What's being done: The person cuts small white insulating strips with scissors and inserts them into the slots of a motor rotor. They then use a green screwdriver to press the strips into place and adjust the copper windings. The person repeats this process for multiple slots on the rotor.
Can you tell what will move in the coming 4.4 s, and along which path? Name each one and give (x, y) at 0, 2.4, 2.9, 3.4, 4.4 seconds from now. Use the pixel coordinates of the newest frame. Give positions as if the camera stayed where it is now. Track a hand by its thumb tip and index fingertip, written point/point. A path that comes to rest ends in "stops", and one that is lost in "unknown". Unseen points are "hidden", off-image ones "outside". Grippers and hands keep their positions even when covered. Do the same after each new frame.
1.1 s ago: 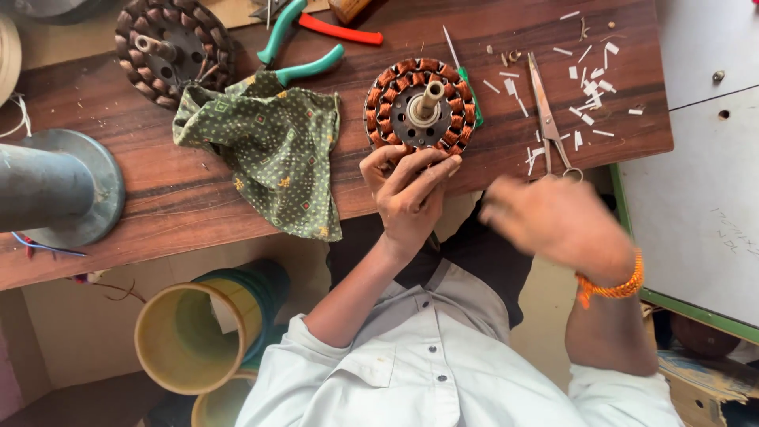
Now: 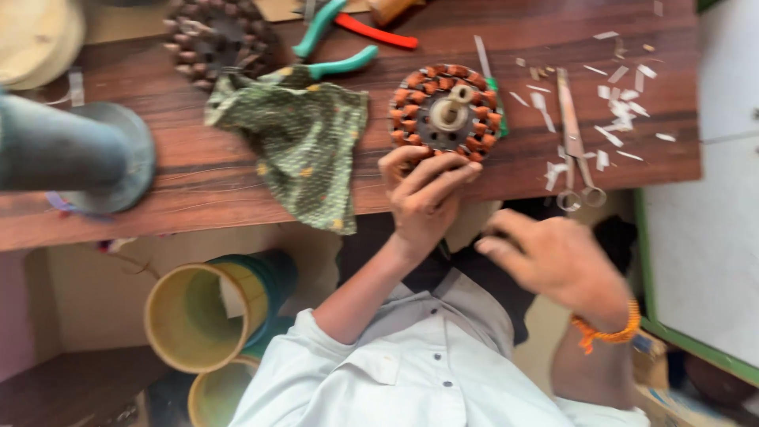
metal scissors: (573, 142) (610, 170) (677, 182) (694, 119) (676, 8)
right hand: (491, 233)/(497, 216) (595, 201)/(651, 159) (582, 223)/(616, 148) (582, 118)/(609, 98) (562, 49)/(583, 33)

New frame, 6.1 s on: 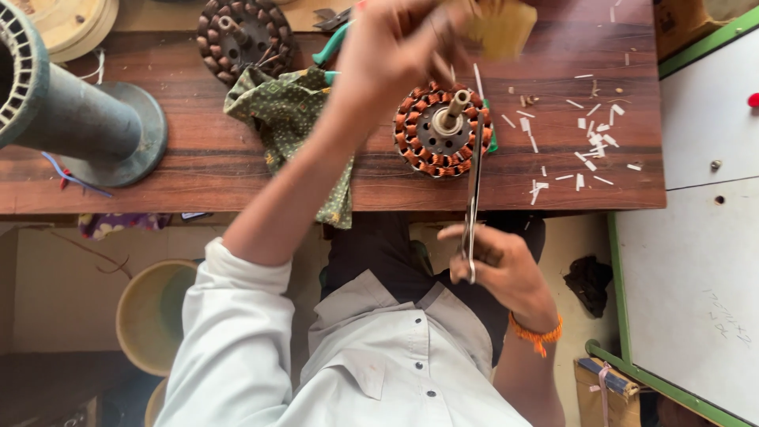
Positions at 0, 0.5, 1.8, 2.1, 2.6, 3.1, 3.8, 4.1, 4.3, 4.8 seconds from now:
metal scissors: (474, 190) (599, 257) (622, 276) (630, 223) (578, 152) (572, 141) stops
small white insulating strip: hidden hidden (516, 195) (479, 206) (471, 237) (492, 224) (486, 175) stops
right hand: (454, 270)/(446, 237) (547, 304)/(541, 279) (570, 311)/(587, 291) (583, 259)/(601, 238) (559, 213)/(559, 185) (499, 221)/(505, 218) (492, 178)/(499, 175) (493, 173)/(498, 172) (496, 168)/(493, 163) (489, 174)/(495, 164)

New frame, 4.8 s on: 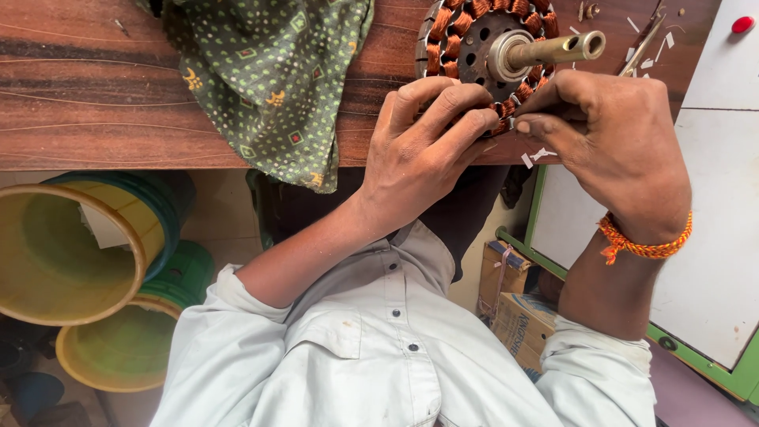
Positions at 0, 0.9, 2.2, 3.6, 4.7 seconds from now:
left hand: (493, 144)/(493, 117) (443, 134)/(455, 110) (472, 88)/(460, 78) (469, 232)/(488, 215) (508, 126)/(512, 113)
right hand: (522, 120)/(530, 105) (579, 177)/(576, 184) (569, 163)/(551, 159) (537, 190)/(526, 193) (561, 243)/(547, 227)

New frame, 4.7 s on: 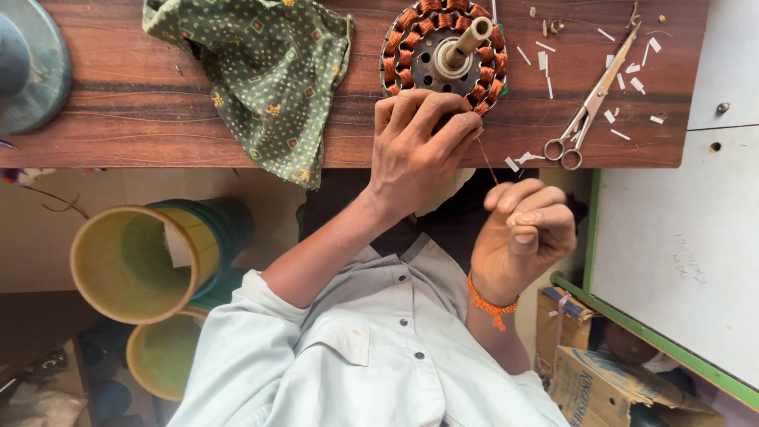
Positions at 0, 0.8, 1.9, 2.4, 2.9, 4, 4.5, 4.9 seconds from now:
thin copper wire: (487, 164) (495, 114) (493, 120) (495, 132) hidden hidden hidden (507, 136)
left hand: (480, 130)/(478, 116) (484, 128)/(484, 92) (484, 129)/(480, 111) (481, 131)/(475, 127) (472, 131)/(470, 133) (473, 130)/(486, 120) stops
right hand: (528, 231)/(524, 222) (491, 118)/(512, 123) (486, 125)/(511, 125) (497, 142)/(519, 129) (501, 174)/(504, 140) (488, 182)/(499, 150) (488, 181)/(486, 141) (536, 155)/(556, 125)

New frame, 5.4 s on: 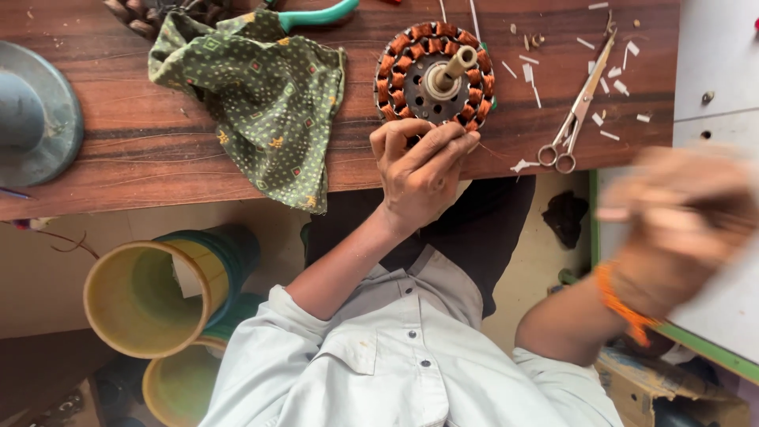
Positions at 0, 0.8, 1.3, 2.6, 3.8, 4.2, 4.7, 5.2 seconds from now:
metal scissors: (581, 107) (581, 107) (581, 107) (581, 107) (581, 107) (628, 101) (589, 167) (537, 235)
long white insulating sleeve: hidden outside (593, 240) (486, 224) (509, 217) (478, 198) (495, 188) (538, 176)
left hand: (467, 143)/(474, 133) (467, 184)/(474, 181) (518, 231)/(529, 225) (487, 231)/(493, 210) (484, 229)/(492, 220) (465, 209)/(477, 212) (476, 205)/(488, 204) (500, 187)/(506, 182)
right hand: (645, 185)/(647, 195) outside (610, 248)/(592, 234) (490, 233)/(497, 228) (563, 192)/(563, 183) (551, 156)/(572, 141) (554, 194)/(592, 153) (497, 303)/(489, 239)

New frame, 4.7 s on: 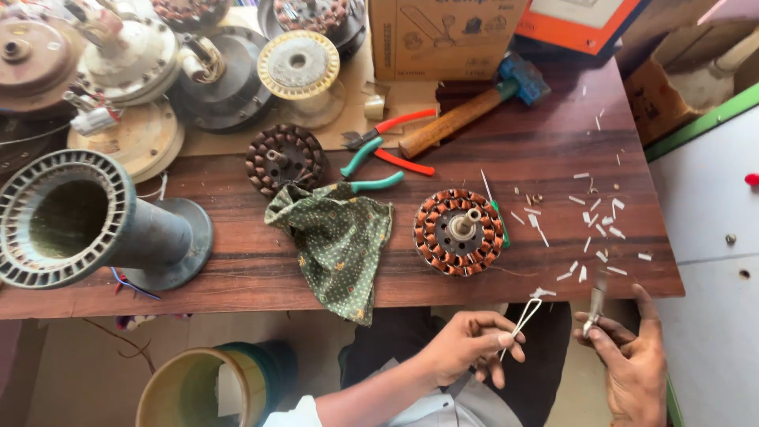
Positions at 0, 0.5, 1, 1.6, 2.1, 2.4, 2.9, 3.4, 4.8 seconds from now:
metal scissors: (596, 302) (547, 373) (532, 352) (553, 371) (546, 347) (711, 351) (613, 269) (645, 277) (627, 318)
long white insulating sleeve: (524, 319) (561, 310) (553, 312) (548, 344) (537, 321) (547, 314) (535, 284) (561, 322) (578, 315)
left hand: (508, 334)/(519, 334) (526, 317)/(533, 313) (520, 327)/(523, 294) (547, 339)/(545, 343) (530, 321)/(535, 325) (538, 317)/(548, 319) (531, 292)/(544, 289) (562, 303)/(574, 289) (546, 320)/(560, 304)
right hand: (588, 329)/(618, 291) outside/(528, 373) outside/(534, 412) outside/(513, 410) outside/(534, 420) (635, 399)/(643, 347) (533, 298)/(548, 276) (560, 312)/(577, 278) (561, 322)/(624, 274)

